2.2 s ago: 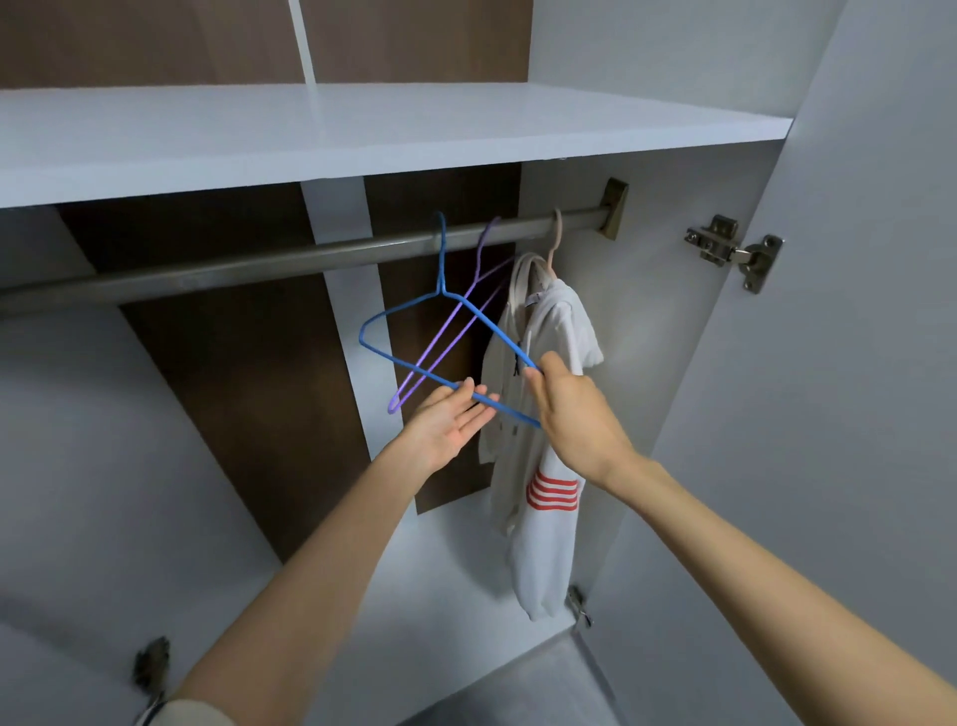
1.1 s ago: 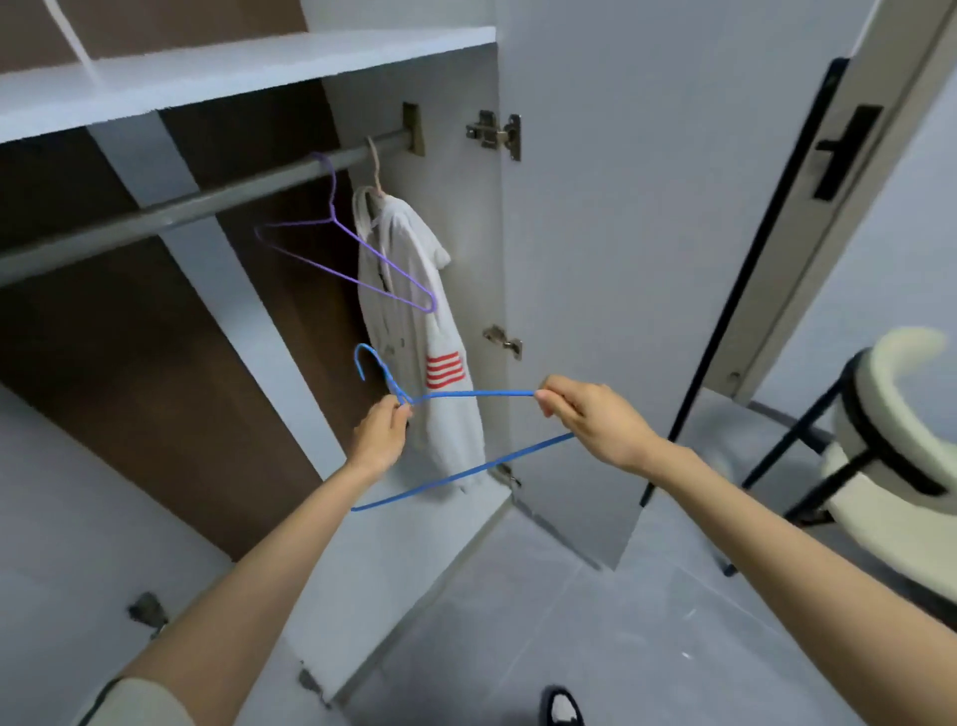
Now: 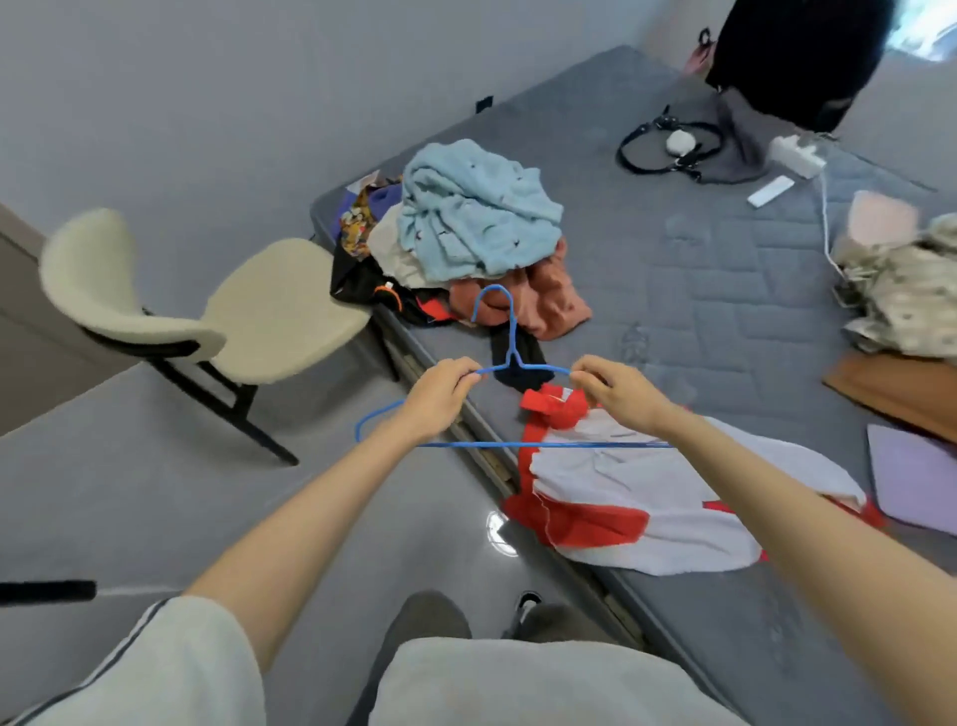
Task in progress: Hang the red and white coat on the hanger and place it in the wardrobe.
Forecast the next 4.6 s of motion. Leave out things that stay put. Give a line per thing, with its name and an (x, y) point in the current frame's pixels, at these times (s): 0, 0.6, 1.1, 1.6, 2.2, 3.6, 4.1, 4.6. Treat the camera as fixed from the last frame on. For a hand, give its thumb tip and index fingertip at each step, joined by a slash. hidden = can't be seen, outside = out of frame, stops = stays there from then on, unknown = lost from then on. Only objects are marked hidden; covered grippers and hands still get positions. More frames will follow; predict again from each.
blue clothes hanger: (513, 401) (712, 455) (794, 591) (793, 597) (789, 547) (763, 466) stops
red and white coat: (658, 491) (658, 491) (658, 491) (658, 500) (687, 476) (659, 465) (658, 467) (665, 452)
left hand: (473, 374)/(479, 381) (713, 380)/(727, 366) (759, 427)/(771, 422) (763, 461)/(772, 439) (788, 408)/(802, 410) (689, 473)/(725, 490) (696, 480)/(718, 492) (689, 442)/(681, 449)
right hand: (577, 378)/(579, 393) (770, 443)/(757, 444) (880, 600)/(849, 588) (866, 601)/(847, 599) (854, 534)/(849, 537) (756, 542)/(758, 507) (741, 575)/(743, 568) (734, 439)/(733, 422)

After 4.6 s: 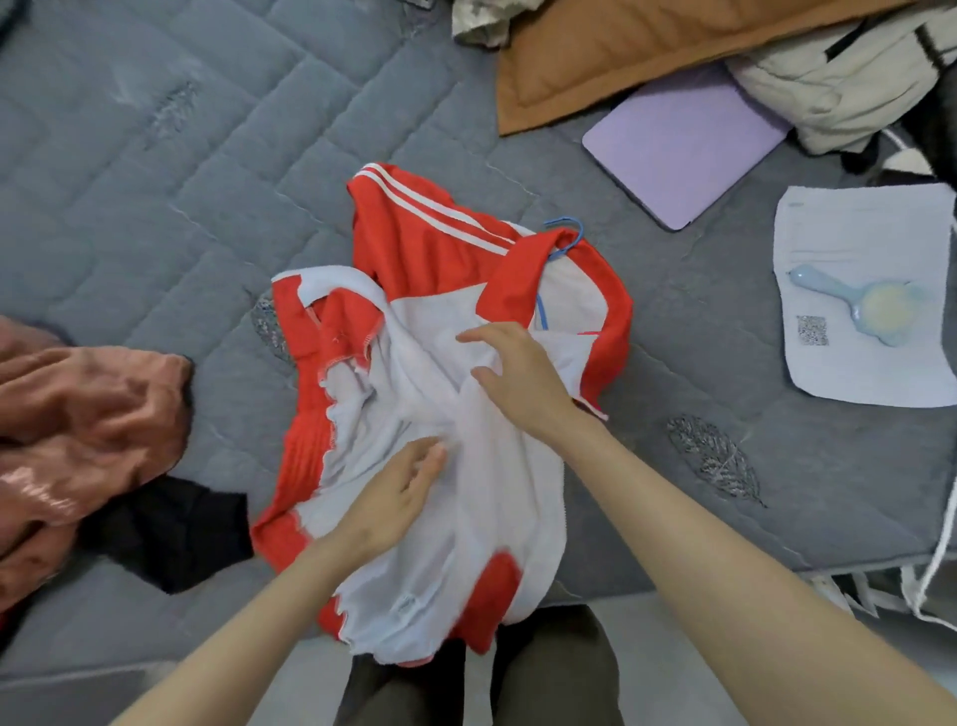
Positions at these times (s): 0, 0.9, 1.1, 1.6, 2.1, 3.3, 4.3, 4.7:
red and white coat: (449, 412) (448, 410) (454, 411) (456, 395) (453, 397) (447, 435) (412, 452) (417, 448)
left hand: (445, 453)/(451, 441) (318, 361)/(308, 343) (231, 427)/(268, 391) (228, 593)/(232, 558) (263, 579)/(271, 564) (207, 555)/(209, 549) (167, 658)/(185, 649) (144, 668)/(181, 651)
right hand: (484, 372)/(462, 344) (461, 487)/(510, 450) (456, 526)/(494, 479) (492, 609)/(545, 574) (472, 621)/(484, 639) (175, 598)/(175, 604) (157, 696)/(171, 681) (165, 683)/(170, 679)

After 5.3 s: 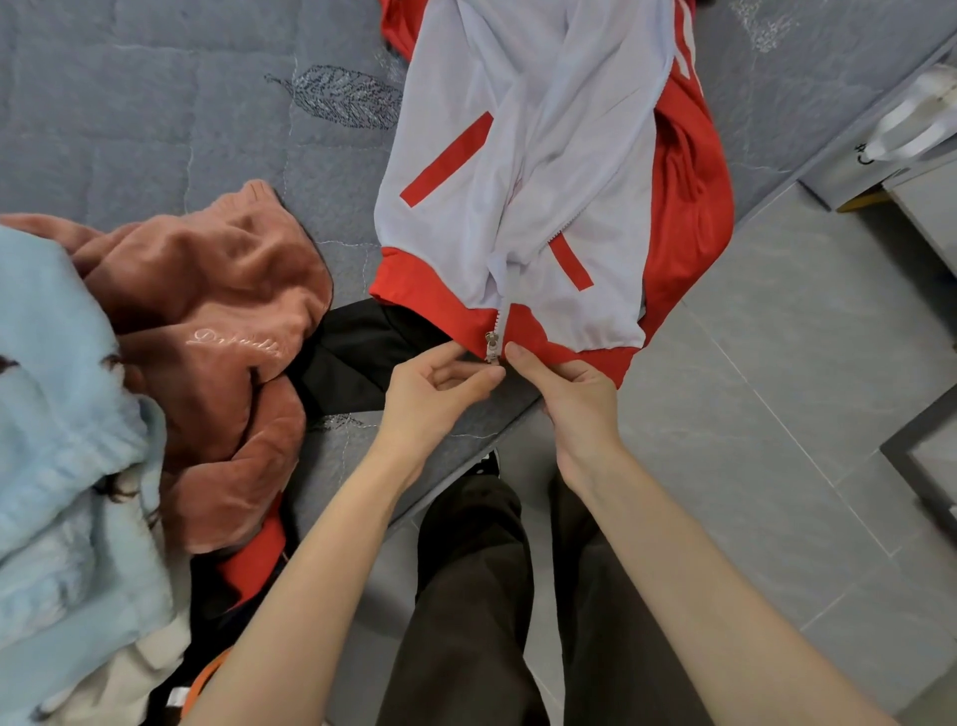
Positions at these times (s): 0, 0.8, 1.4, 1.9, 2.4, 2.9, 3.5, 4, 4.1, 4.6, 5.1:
red and white coat: (546, 165) (544, 170) (543, 174) (549, 177) (547, 181) (546, 185) (539, 178) (537, 183) (538, 187) (522, 193) (503, 182)
left hand: (502, 372)/(496, 336) (495, 399)/(494, 367) (503, 341)/(500, 334) (508, 352)/(504, 343) (505, 352)/(500, 344) (510, 358)/(494, 348) (500, 369)/(480, 365) (485, 364)/(474, 353) (477, 366)/(467, 354) (484, 362)/(490, 373) (427, 373)/(434, 391)
right hand: (508, 348)/(514, 354) (489, 370)/(496, 363) (526, 378)/(520, 368) (521, 383)/(515, 372) (517, 387)/(511, 375) (519, 377)/(517, 381) (508, 379)/(513, 381) (489, 401)/(480, 415) (484, 405)/(479, 413) (500, 376)/(508, 390) (479, 331)/(489, 324)

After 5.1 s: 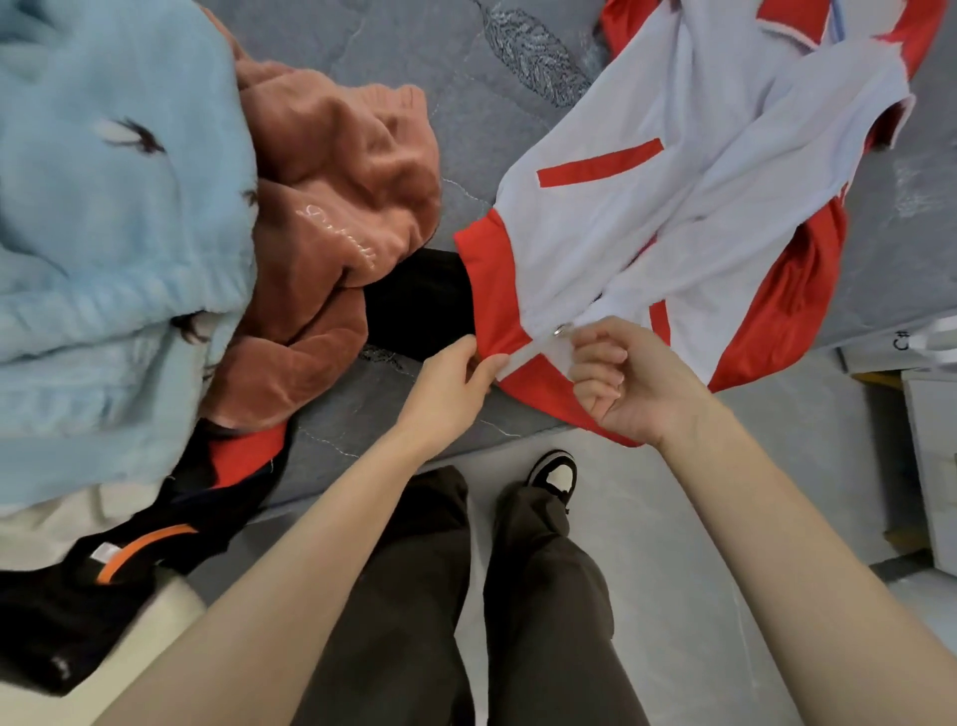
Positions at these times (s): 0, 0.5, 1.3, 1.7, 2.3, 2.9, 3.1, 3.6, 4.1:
blue clothes hanger: (837, 21) (837, 21) (837, 21) (837, 21) (837, 21) (856, 18) (860, 4) outside outside
red and white coat: (680, 217) (665, 186) (701, 154) (689, 138) (700, 132) (704, 112) (706, 116) (867, 50) outside
left hand: (501, 353)/(495, 372) (529, 318)/(509, 297) (600, 225)/(585, 203) (706, 128)/(687, 140) (803, 81)/(761, 61) (756, 47)/(746, 64) (751, 49)/(746, 67) (846, 45)/(873, 38) outside
right hand: (579, 339)/(601, 340) (620, 258)/(635, 261) (790, 81)/(827, 67) (799, 56)/(833, 44) outside (848, 51)/(837, 66) (853, 8)/(834, 37) outside outside

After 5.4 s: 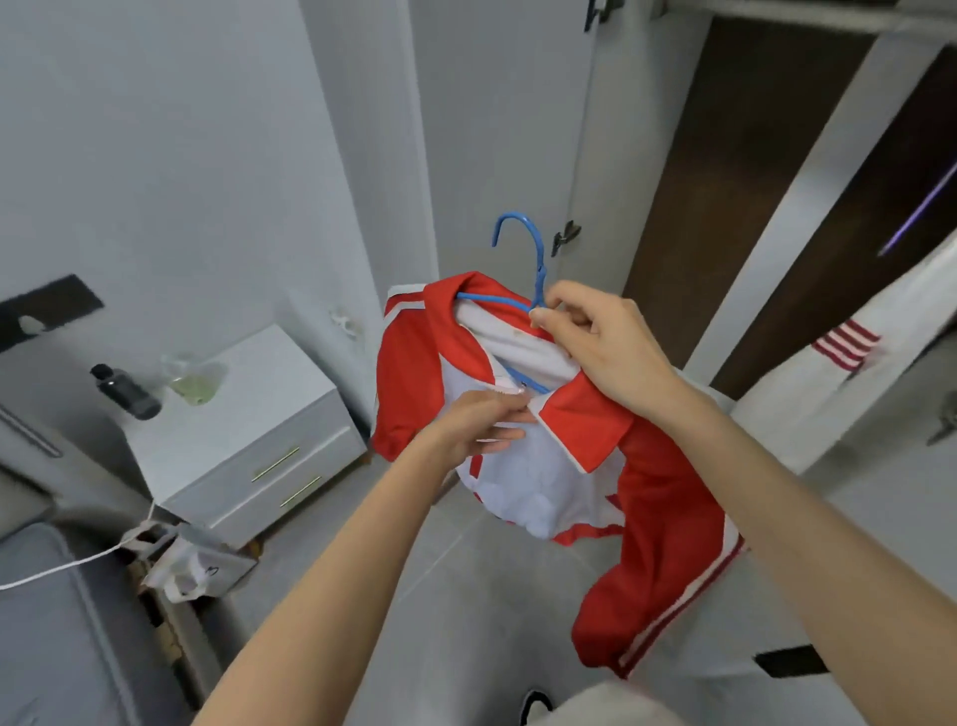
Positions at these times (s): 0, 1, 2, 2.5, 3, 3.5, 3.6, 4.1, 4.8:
blue clothes hanger: (523, 311) (666, 164) (837, 177) (932, 75) (938, 79) (930, 85) stops
red and white coat: (546, 449) (621, 350) (734, 352) (819, 236) (808, 209) (786, 243) (779, 249) (759, 261) (759, 261)
left hand: (534, 390)/(532, 409) (612, 198)/(591, 188) (753, 211)/(757, 206) (893, 108)/(867, 144) (894, 163)/(856, 160) (883, 159)/(849, 167) (875, 156)/(857, 165) (827, 133)/(838, 137) (705, 360)/(733, 373)
right hand: (534, 307)/(546, 326) (676, 168)/(669, 187) (843, 173)/(825, 186) (928, 74)/(920, 70) (934, 82)/(931, 79) (949, 100)/(945, 95) (953, 103)/(945, 97) (915, 153)/(906, 148) (755, 466)/(763, 452)

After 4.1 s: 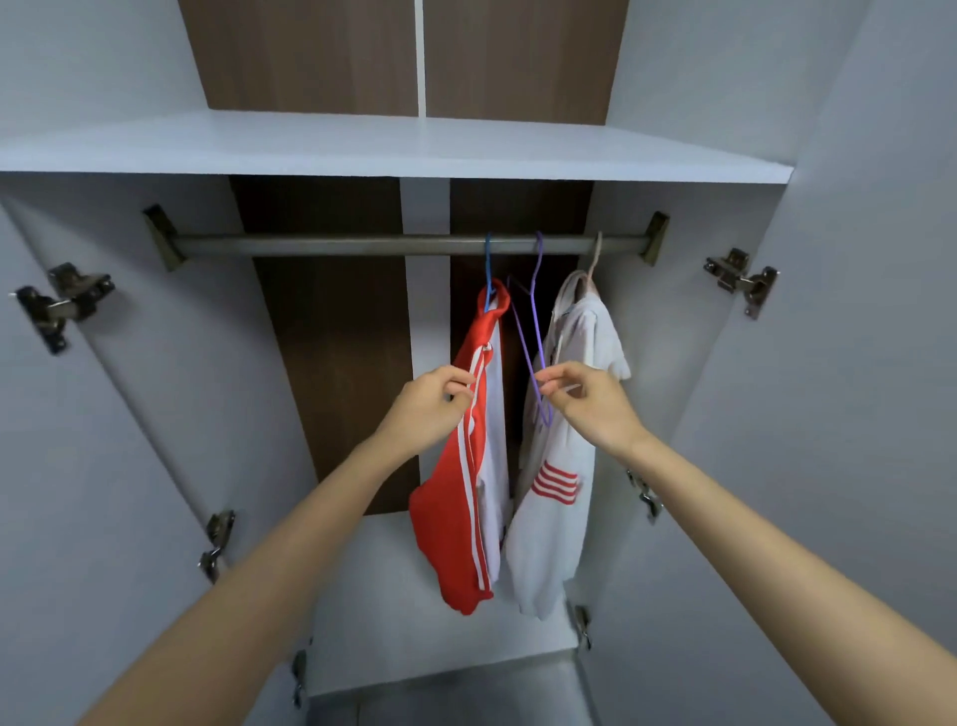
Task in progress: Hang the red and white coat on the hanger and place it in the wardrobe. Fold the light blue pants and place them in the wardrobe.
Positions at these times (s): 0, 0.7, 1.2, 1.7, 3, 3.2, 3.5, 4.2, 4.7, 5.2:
left hand: (468, 384)/(473, 375) outside unknown
right hand: (549, 384)/(535, 376) outside unknown

